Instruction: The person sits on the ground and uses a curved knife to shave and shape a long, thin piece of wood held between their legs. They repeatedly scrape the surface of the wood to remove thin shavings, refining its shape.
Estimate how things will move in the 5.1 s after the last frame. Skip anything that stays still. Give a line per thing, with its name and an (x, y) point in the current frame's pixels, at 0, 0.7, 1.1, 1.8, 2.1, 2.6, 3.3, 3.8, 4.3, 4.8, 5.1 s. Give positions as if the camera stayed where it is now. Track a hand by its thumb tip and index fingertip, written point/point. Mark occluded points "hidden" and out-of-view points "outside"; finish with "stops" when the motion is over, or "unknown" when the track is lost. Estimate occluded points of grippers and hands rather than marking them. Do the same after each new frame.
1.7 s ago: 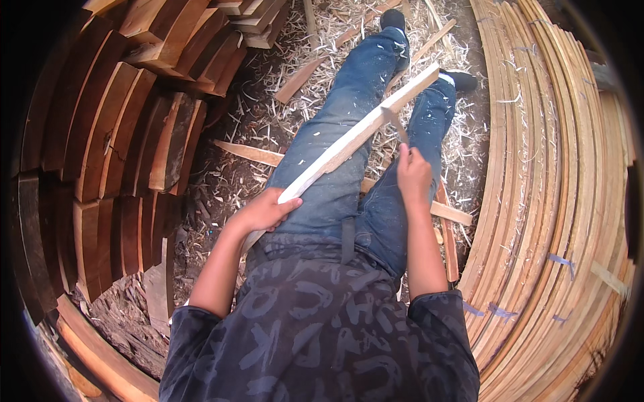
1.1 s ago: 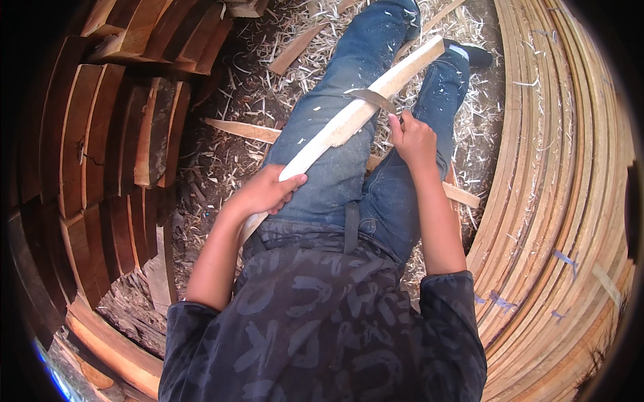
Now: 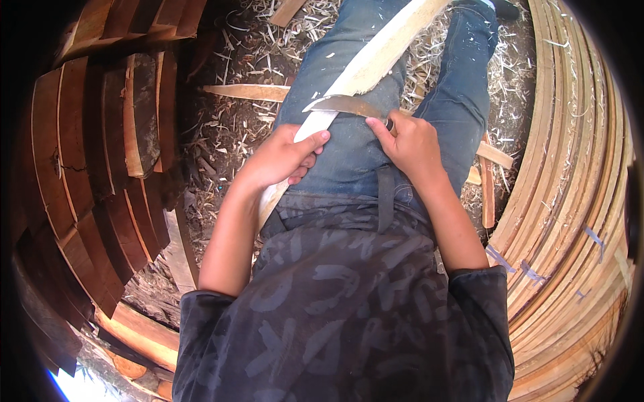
long pale wooden stick: (342, 90) (338, 92) (337, 95) (337, 93) (335, 97) (341, 94) (329, 92) (305, 87) (346, 68) (339, 63) (354, 62)
curved knife with wooden handle: (362, 109) (438, 50) (362, 90) (469, 47) (364, 86) (444, 42) (407, 80) (400, 82) (372, 107) (381, 94) (364, 102)
left hand: (328, 134)/(314, 156) (327, 136)/(314, 156) (331, 134)/(317, 154) (328, 136)/(316, 157) (331, 134)/(319, 154) (335, 137)/(320, 158) (303, 163)/(297, 160) (271, 173)/(271, 168) (322, 135)/(324, 142) (276, 159)/(271, 178) (306, 159)/(294, 173)
right hand: (367, 123)/(395, 133) (440, 71)/(443, 97) (367, 103)/(396, 118) (453, 62)/(454, 89) (367, 98)/(397, 105) (441, 61)/(440, 78) (404, 97)/(417, 108) (403, 100)/(416, 111) (385, 123)/(390, 122) (390, 117)/(396, 124) (383, 123)/(391, 127)

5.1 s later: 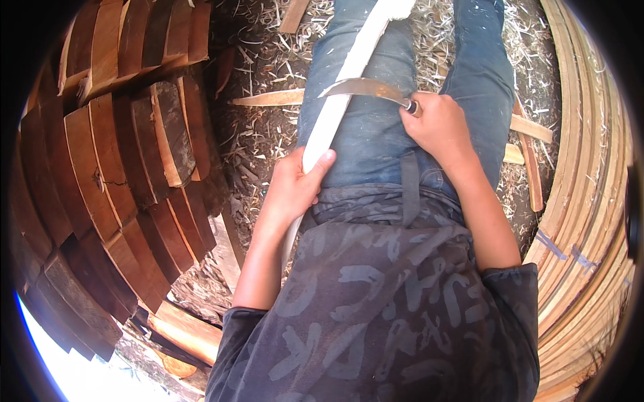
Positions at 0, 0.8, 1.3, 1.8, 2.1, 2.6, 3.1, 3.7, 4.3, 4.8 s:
long pale wooden stick: (360, 52) (373, 55) (376, 54) (378, 51) (376, 54) (378, 52) (381, 51) (383, 49) (379, 48) (378, 47)
curved knife with wooden handle: (382, 89) (391, 77) (391, 72) (415, 31) (396, 51) (416, 48) (424, 35) (397, 71) (392, 77) (402, 59)
left hand: (332, 153)/(324, 168) (353, 156)/(334, 161) (353, 154)/(333, 160) (356, 151)/(334, 157) (356, 149)/(335, 156) (356, 146)/(336, 154) (357, 144)/(337, 152) (358, 142)/(340, 156) (356, 141)/(337, 155) (359, 140)/(339, 149)
right hand: (405, 107)/(415, 110) (418, 90)/(427, 88) (422, 80)/(433, 78) (435, 55)/(444, 56) (426, 63)/(435, 58) (415, 79)/(424, 86) (424, 61)/(441, 65) (409, 100)/(418, 102) (401, 93)/(434, 114) (411, 67)/(443, 84)

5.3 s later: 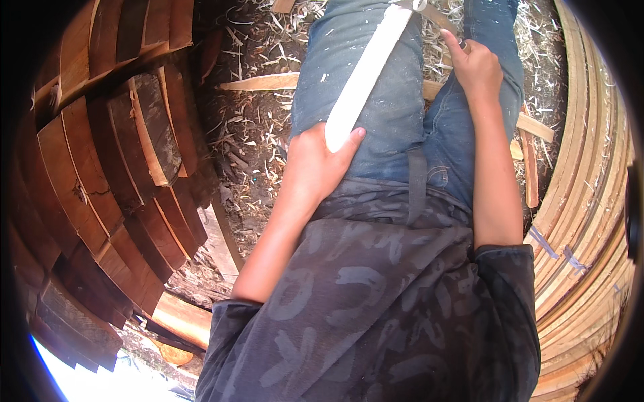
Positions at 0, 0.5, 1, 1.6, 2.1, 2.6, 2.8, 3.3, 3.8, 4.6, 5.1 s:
curved knife with wooden handle: (437, 18) (414, 45) (444, 24) (455, 27) (446, 27) (431, 37) (407, 56) (392, 68) (403, 58) (398, 55) (450, 17)
right hand: (440, 34)/(464, 61) (419, 84)/(438, 101) (432, 59)/(444, 70) (448, 51)/(458, 60) (438, 58)/(447, 70) (432, 72)/(447, 99) (412, 88)/(433, 111) (406, 95)/(427, 94) (422, 77)/(445, 86) (424, 63)/(443, 71) (444, 40)/(463, 57)

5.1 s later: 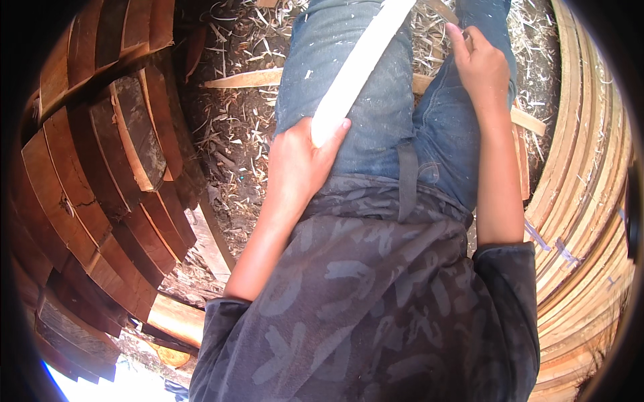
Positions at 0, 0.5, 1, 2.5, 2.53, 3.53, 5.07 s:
long pale wooden stick: (378, 34) (376, 33) (379, 33) (373, 36) (373, 35) (367, 44) (367, 40)
curved knife with wooden handle: (443, 11) (419, 20) (444, 15) (388, 54) (385, 56) (379, 84) (399, 51)
right hand: (436, 34)/(455, 52) (426, 46)/(440, 54) (427, 39)/(442, 39) (402, 93)/(406, 82) (399, 94)/(402, 84) (393, 102)/(416, 107) (411, 53)/(448, 62)

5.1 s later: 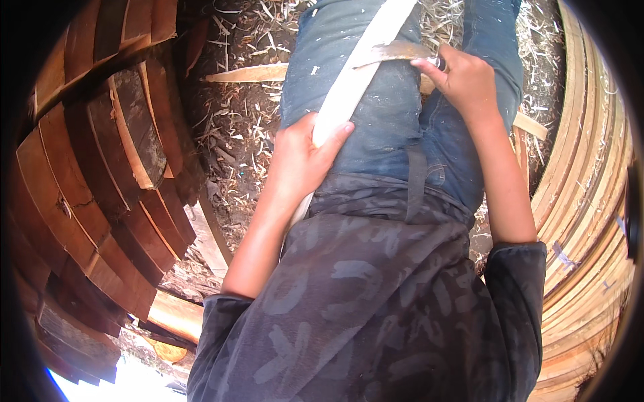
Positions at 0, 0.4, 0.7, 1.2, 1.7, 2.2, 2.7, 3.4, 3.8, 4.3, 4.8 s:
curved knife with wooden handle: (408, 51) (441, 22) (401, 51) (447, 10) (414, 16) (431, 6) (426, 29) (469, 21) (403, 41) (419, 49) (423, 24)
left hand: (347, 127)/(334, 130) (343, 126)/(336, 137) (339, 122)/(334, 138) (340, 121)/(334, 139) (343, 123)/(335, 140) (340, 124)/(334, 138) (324, 122)/(321, 139) (329, 121)/(324, 138) (332, 123)/(325, 139) (323, 109)/(309, 140) (329, 114)/(322, 137)
right hand: (421, 54)/(456, 65) (449, 39)/(475, 58) (407, 63)/(441, 71) (454, 29)/(475, 40) (428, 35)/(461, 46) (427, 18)/(463, 38) (437, 66)/(428, 64) (455, 44)/(469, 43) (413, 79)/(426, 73) (421, 71)/(434, 88) (446, 48)/(451, 43)

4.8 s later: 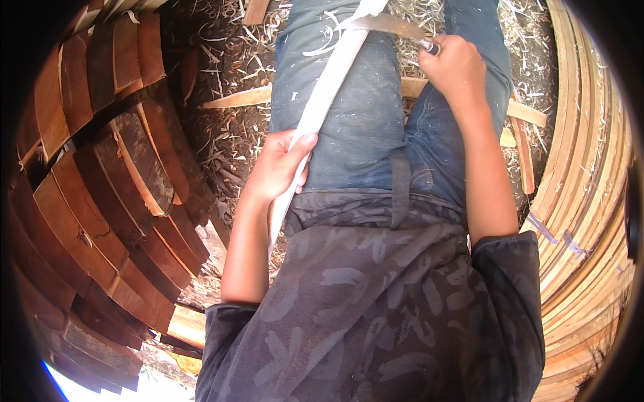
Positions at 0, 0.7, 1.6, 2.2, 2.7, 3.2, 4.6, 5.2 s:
curved knife with wooden handle: (399, 27) (384, 27) (437, 5) (417, 20) (382, 53) (380, 54) (366, 40) (424, 6)
left hand: (315, 133)/(312, 156) (314, 132)/(308, 159) (312, 128)/(304, 159) (327, 140)/(321, 154) (330, 143)/(316, 147) (332, 141)/(318, 146) (332, 134)/(323, 153) (328, 132)/(319, 154)
right hand: (425, 49)/(431, 42) (412, 43)/(420, 36) (421, 23)/(444, 20) (413, 57)/(417, 65) (395, 75)/(410, 72) (404, 64)/(407, 56) (392, 64)/(399, 49) (435, 22)/(434, 6)

